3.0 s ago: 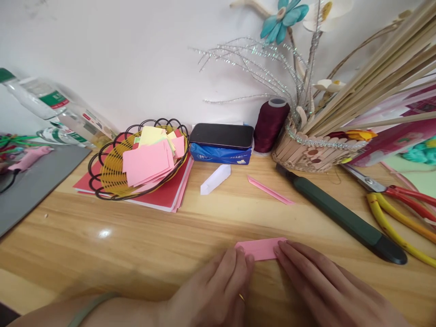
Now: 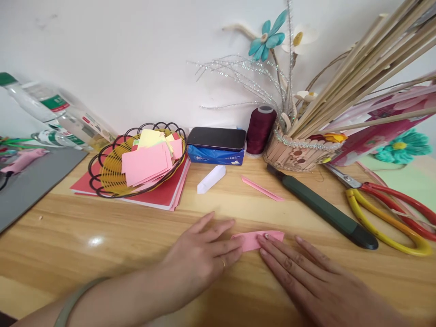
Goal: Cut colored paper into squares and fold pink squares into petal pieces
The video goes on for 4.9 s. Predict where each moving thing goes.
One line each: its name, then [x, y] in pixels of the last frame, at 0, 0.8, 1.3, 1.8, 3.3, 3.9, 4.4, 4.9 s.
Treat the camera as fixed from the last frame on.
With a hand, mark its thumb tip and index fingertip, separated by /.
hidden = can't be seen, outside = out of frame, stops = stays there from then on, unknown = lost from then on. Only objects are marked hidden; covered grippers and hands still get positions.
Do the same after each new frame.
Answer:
pink folded paper petal: [258, 240] [252, 246] [255, 248] [255, 254] [258, 247] [255, 248] [260, 244] [260, 251]
left hand: [231, 258]/[244, 252] [246, 251]/[242, 252] [241, 244]/[235, 243] [241, 251]/[240, 252] [240, 259]/[243, 254] [247, 247]/[250, 252] [239, 257]/[255, 259] [253, 252]/[255, 257]
right hand: [287, 298]/[258, 255] [277, 259]/[258, 250] [272, 248]/[264, 248] [274, 250]/[272, 258] [304, 264]/[270, 246] [295, 257]/[272, 243] [310, 254]/[276, 237] [297, 263]/[267, 244]

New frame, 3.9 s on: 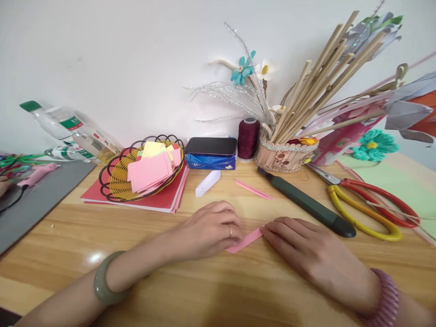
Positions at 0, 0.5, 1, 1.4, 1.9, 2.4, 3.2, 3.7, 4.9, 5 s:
pink folded paper petal: [247, 239] [251, 236] [251, 241] [258, 235] [245, 244] [250, 239] [248, 235] [244, 196] stops
white folded paper petal: [208, 183] [208, 183] [208, 183] [208, 183] [208, 183] [208, 183] [208, 183] [215, 184] [242, 226] [243, 226]
left hand: [240, 240]/[244, 245] [234, 250]/[249, 251] [245, 243]/[248, 249] [245, 249]/[261, 246] [221, 266]/[237, 260] [217, 275]/[237, 259] [208, 271]/[221, 259] [203, 194]/[207, 189] [229, 221]/[226, 218] [227, 220]/[225, 218]
right hand: [279, 243]/[262, 236] [293, 241]/[265, 230] [282, 249]/[258, 236] [283, 249]/[260, 233] [285, 253]/[260, 233] [264, 274]/[237, 250] [281, 253]/[253, 238] [277, 194]/[263, 183] [255, 217]/[246, 215] [258, 217]/[247, 217]

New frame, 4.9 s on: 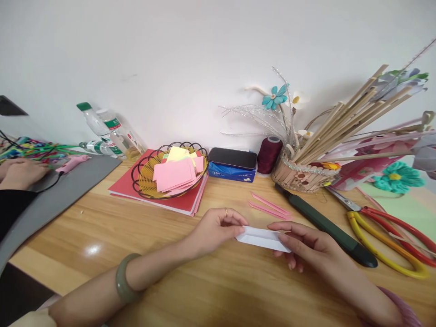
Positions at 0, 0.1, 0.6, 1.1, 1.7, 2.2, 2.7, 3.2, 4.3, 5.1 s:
pink folded paper petal: [270, 203] [270, 203] [270, 203] [270, 203] [270, 203] [270, 203] [270, 203] [264, 204] [262, 206] [260, 222]
white folded paper petal: [263, 239] [264, 240] [264, 231] [265, 231] [264, 230] [269, 205] [267, 206] [261, 206] [262, 210] [260, 217]
left hand: [251, 233]/[246, 229] [249, 231]/[246, 229] [248, 232]/[250, 231] [254, 240]/[258, 227] [256, 226]/[248, 220] [252, 197]/[258, 199] [233, 194]/[248, 193] [257, 206]/[266, 205] [256, 197]/[256, 202] [257, 219]/[257, 213]
right hand: [278, 233]/[264, 229] [282, 233]/[266, 232] [281, 233]/[279, 237] [280, 242]/[280, 240] [282, 236]/[282, 233] [293, 210]/[285, 204] [297, 211]/[288, 204] [277, 213]/[268, 212] [274, 209]/[266, 207] [274, 226]/[270, 225]

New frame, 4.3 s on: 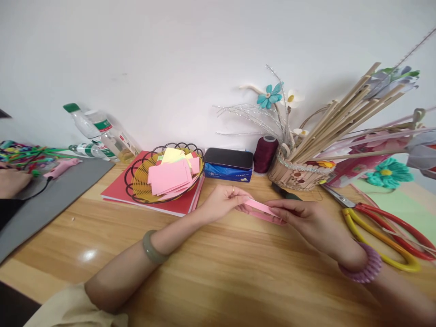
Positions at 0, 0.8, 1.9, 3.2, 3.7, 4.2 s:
pink folded paper petal: [259, 206] [258, 223] [237, 193] hidden hidden hidden
white folded paper petal: [260, 211] [258, 217] [243, 189] stops
left hand: [253, 198]/[253, 202] [255, 220]/[255, 214] [181, 176]/[176, 155] unknown
right hand: [271, 209]/[263, 207] [272, 226]/[267, 225] [280, 216]/[272, 206] [190, 186]/[195, 184] [187, 178]/[180, 187] unknown

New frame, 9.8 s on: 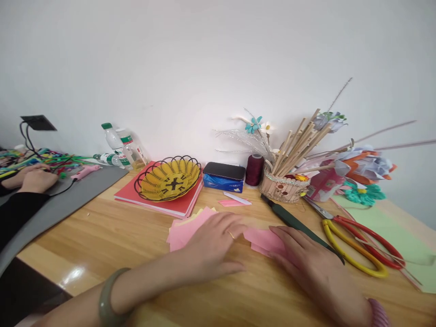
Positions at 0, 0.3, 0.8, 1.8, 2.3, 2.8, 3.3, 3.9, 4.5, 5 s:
pink paper sheet: [262, 239] [265, 248] [271, 277] [263, 261] [261, 259] [262, 259] [261, 259] [263, 263] stops
pink paper sheet: [283, 259] [292, 261] [264, 220] stops
left hand: [242, 269]/[246, 230] [242, 247]/[249, 245] [248, 272]/[252, 267] [241, 259]/[241, 266] [242, 257]/[244, 265] [240, 261]/[243, 264] [240, 255]/[248, 263] [240, 261]/[249, 270] stops
right hand: [275, 251]/[270, 231] [288, 278]/[281, 247] [286, 293]/[271, 261] [277, 259]/[278, 255] [279, 258]/[285, 260] [284, 262]/[286, 266] [284, 262]/[286, 265] [284, 257]/[284, 264] stops

